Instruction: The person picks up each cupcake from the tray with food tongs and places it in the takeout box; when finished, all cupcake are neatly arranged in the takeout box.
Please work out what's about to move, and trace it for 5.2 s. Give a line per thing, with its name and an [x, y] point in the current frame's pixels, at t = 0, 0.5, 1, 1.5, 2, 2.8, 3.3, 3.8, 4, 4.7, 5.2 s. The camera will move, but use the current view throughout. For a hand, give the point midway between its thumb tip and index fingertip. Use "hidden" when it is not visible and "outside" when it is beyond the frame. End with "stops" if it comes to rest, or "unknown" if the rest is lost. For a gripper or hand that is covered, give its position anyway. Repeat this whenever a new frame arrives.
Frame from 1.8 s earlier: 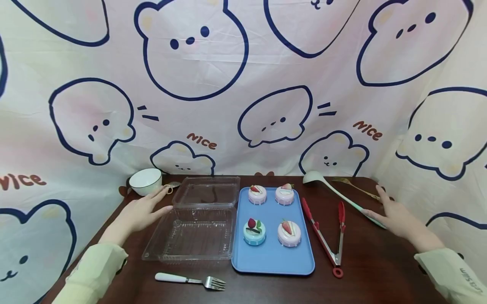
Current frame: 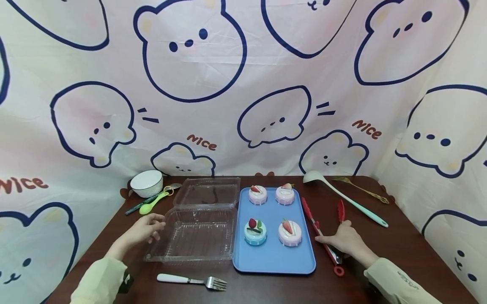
red food tongs: [330, 233] [335, 230] [337, 227] [341, 222] [340, 221] [333, 243] [328, 248] [328, 247] [328, 246] [308, 227] [276, 227]
pink cupcake with strawberry slice: [289, 232] [289, 232] [289, 232] [289, 232] [289, 232] [289, 232] [289, 232] [290, 231] [289, 230] [271, 208] [239, 208]
right hand: [326, 235] [333, 235] [334, 232] [338, 225] [337, 223] [330, 246] [325, 250] [325, 250] [325, 249] [306, 230] [272, 230]

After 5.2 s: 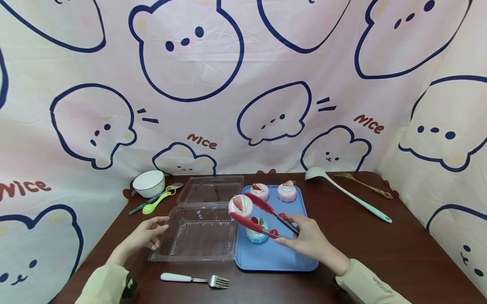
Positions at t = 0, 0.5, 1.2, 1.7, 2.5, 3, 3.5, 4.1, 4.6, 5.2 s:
red food tongs: [277, 225] [233, 226] [210, 227] [210, 229] [209, 231] [209, 228] [229, 215] [285, 235] [291, 244] [291, 245]
pink cupcake with strawberry slice: [240, 207] [198, 211] [181, 220] [184, 224] stops
right hand: [274, 228] [231, 230] [209, 231] [210, 237] [208, 241] [207, 235] [225, 220] [283, 237] [290, 251] [290, 252]

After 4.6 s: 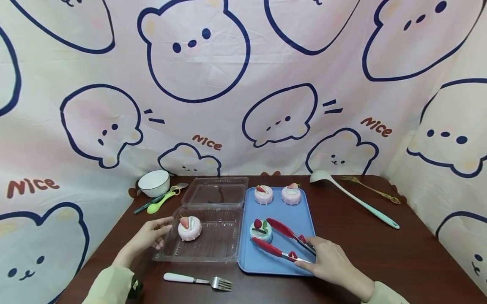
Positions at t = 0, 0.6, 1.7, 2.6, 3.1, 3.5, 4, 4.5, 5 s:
red food tongs: [295, 247] [295, 248] [270, 229] [240, 241] [233, 241] [230, 239] [227, 239] stops
blue cupcake with berry: [261, 231] [262, 231] [232, 209] [202, 231] [195, 236] [194, 240] [193, 242] stops
right hand: [294, 254] [294, 255] [268, 233] [238, 247] [231, 249] [229, 246] stops

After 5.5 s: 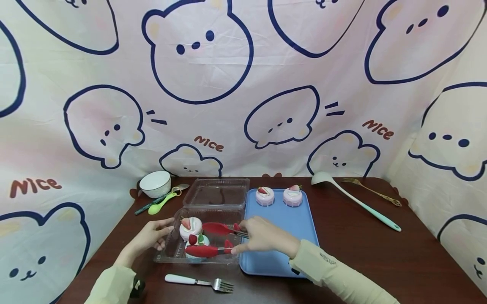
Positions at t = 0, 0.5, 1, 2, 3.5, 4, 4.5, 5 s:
red food tongs: [231, 239] [264, 226] [313, 213] [314, 211] [310, 208] [290, 211] [265, 223] [248, 230]
pink cupcake with strawberry half: [292, 197] [292, 197] [292, 197] [292, 197] [284, 188] [260, 190] [232, 205] [215, 216]
right hand: [230, 242] [261, 228] [310, 218] [311, 219] [306, 215] [287, 217] [262, 229] [244, 235]

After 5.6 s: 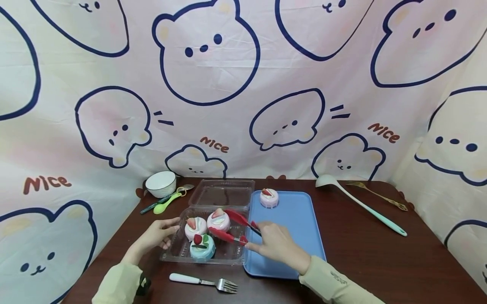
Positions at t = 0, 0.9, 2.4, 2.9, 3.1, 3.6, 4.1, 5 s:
red food tongs: [247, 233] [243, 233] [242, 230] [260, 214] [277, 203] [295, 208] stops
right hand: [245, 240] [242, 243] [241, 238] [257, 220] [274, 209] [293, 216] [289, 217] [289, 217]

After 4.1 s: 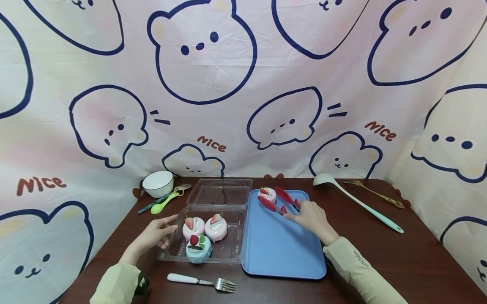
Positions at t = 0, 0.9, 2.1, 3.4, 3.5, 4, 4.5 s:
red food tongs: [289, 208] [290, 209] [285, 211] [261, 241] [261, 242] [257, 241] [252, 241]
pink cupcake with red topping: [266, 197] [267, 196] [253, 191] [225, 232] [224, 235] [223, 242] [221, 244]
right hand: [287, 216] [286, 216] [282, 216] [260, 246] [259, 248] [261, 249] [254, 248]

